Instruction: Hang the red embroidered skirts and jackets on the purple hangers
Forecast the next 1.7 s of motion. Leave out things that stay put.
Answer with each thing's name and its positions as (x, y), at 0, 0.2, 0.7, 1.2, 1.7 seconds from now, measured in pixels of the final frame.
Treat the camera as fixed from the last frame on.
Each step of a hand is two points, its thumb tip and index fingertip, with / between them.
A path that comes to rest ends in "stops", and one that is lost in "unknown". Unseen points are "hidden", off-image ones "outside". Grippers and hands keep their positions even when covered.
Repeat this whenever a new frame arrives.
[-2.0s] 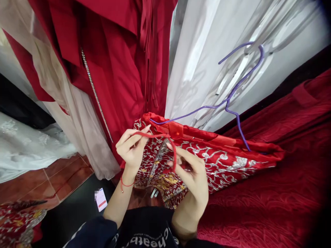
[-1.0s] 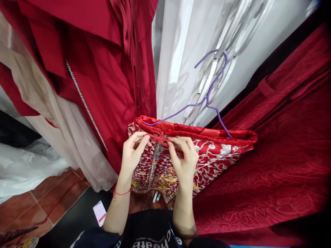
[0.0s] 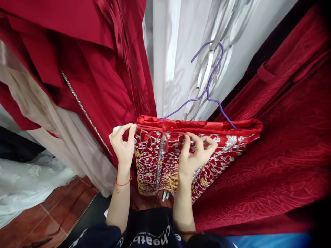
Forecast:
red embroidered skirt: (173, 157) (174, 156) (182, 155) (183, 159) (187, 154)
left hand: (135, 125)/(135, 126) (136, 124)/(136, 125) (146, 124)/(144, 116) (147, 126)/(146, 124) (139, 108)/(136, 111)
right hand: (187, 135)/(186, 132) (186, 137)/(186, 134) (220, 149)/(228, 145) (243, 133)/(247, 126) (257, 120)/(254, 120)

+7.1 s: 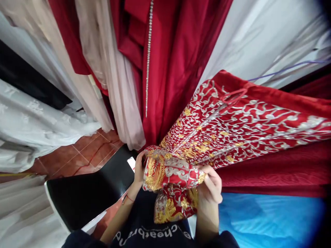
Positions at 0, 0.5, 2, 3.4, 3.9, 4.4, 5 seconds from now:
red and gold embroidered jacket: (173, 179) (210, 167) (171, 138) (180, 105) (190, 100) (205, 101) (206, 95)
left hand: (148, 161)/(148, 152) (166, 136)/(166, 131) (170, 139)/(155, 126) (244, 52)/(240, 43) (273, 27)/(270, 19) (278, 66)/(275, 55) outside
right hand: (205, 177)/(200, 179) (234, 174)/(250, 172) (186, 128)/(188, 134) (259, 82)/(281, 61) outside/(311, 90) (303, 61)/(283, 92) (292, 60)/(278, 92)

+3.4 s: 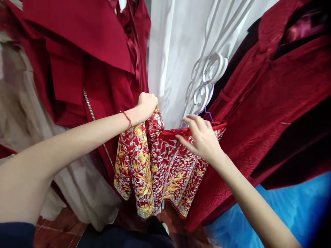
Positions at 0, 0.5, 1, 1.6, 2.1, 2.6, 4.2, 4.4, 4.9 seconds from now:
red and gold embroidered jacket: (137, 158) (142, 154) (155, 149) (154, 144) (154, 142) (156, 145) (144, 142) (141, 146) (172, 121)
left hand: (163, 113)/(159, 107) (170, 102)/(167, 97) (184, 117)/(180, 110) (194, 102)/(195, 103) (183, 102)/(181, 91) (196, 102)/(192, 97) (148, 121)/(143, 121) (149, 116)/(147, 116) (162, 116)/(158, 115)
right hand: (178, 135)/(181, 121) (210, 115)/(206, 126) (192, 113)/(195, 128) (188, 113)/(194, 128) (196, 132)/(200, 134) (188, 123)/(194, 128) (198, 121)/(197, 123) (198, 126)/(199, 129) (226, 114)/(222, 115)

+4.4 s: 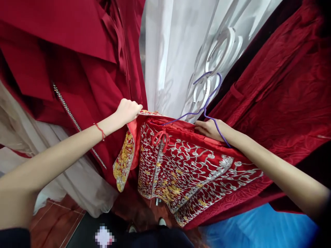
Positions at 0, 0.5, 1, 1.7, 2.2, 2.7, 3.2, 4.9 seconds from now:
red and gold embroidered jacket: (127, 148) (162, 122) (136, 148) (159, 152) (159, 149) (157, 153) (166, 154) (159, 164)
left hand: (138, 115)/(137, 115) (149, 116)/(145, 115) (132, 132)/(125, 136) (162, 135)/(160, 128) (150, 127)/(139, 129) (155, 132)/(144, 129) (168, 136)/(158, 132) (176, 146)/(163, 137)
right hand: (196, 129)/(197, 131) (231, 116)/(227, 116) (215, 118)/(212, 118) (230, 113)/(227, 113) (229, 112)/(226, 112) (231, 119)/(225, 118) (228, 120)/(225, 119) (203, 112)/(203, 111)

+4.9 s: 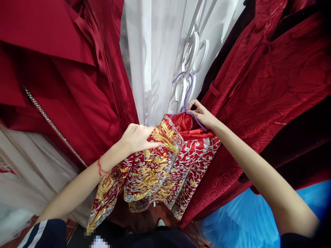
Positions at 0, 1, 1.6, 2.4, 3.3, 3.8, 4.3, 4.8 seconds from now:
red and gold embroidered jacket: (147, 162) (145, 158) (134, 157) (131, 156) (138, 158) (144, 158) (147, 166) (153, 141)
left hand: (162, 143)/(149, 135) (158, 140)/(146, 134) (152, 132)/(141, 128) (149, 130)/(140, 126) (151, 130)/(142, 128) (152, 131)/(141, 129) (167, 145)/(171, 136) (214, 138)/(208, 136)
right hand: (186, 110)/(186, 109) (191, 120)/(193, 120) (197, 113)/(194, 121) (215, 136)/(212, 138) (242, 162)/(238, 164) (198, 171)/(193, 173) (237, 169)/(232, 170) (274, 143)/(268, 150)

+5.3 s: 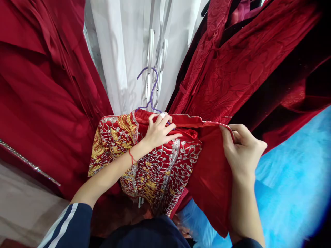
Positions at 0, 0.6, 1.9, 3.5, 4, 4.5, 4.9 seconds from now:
red and gold embroidered jacket: (122, 138) (127, 141) (166, 149) (157, 154) (157, 151) (153, 151) (159, 154)
left hand: (179, 133)/(173, 129) (167, 120)/(163, 104) (158, 122)/(170, 106) (149, 177)/(147, 180) (148, 173)/(148, 172) unknown
right hand: (223, 128)/(222, 134) (191, 165)/(191, 163) (160, 198)/(157, 203) (211, 168)/(213, 174) (202, 172)/(202, 180) (127, 161)/(131, 158) (125, 167)/(127, 171)

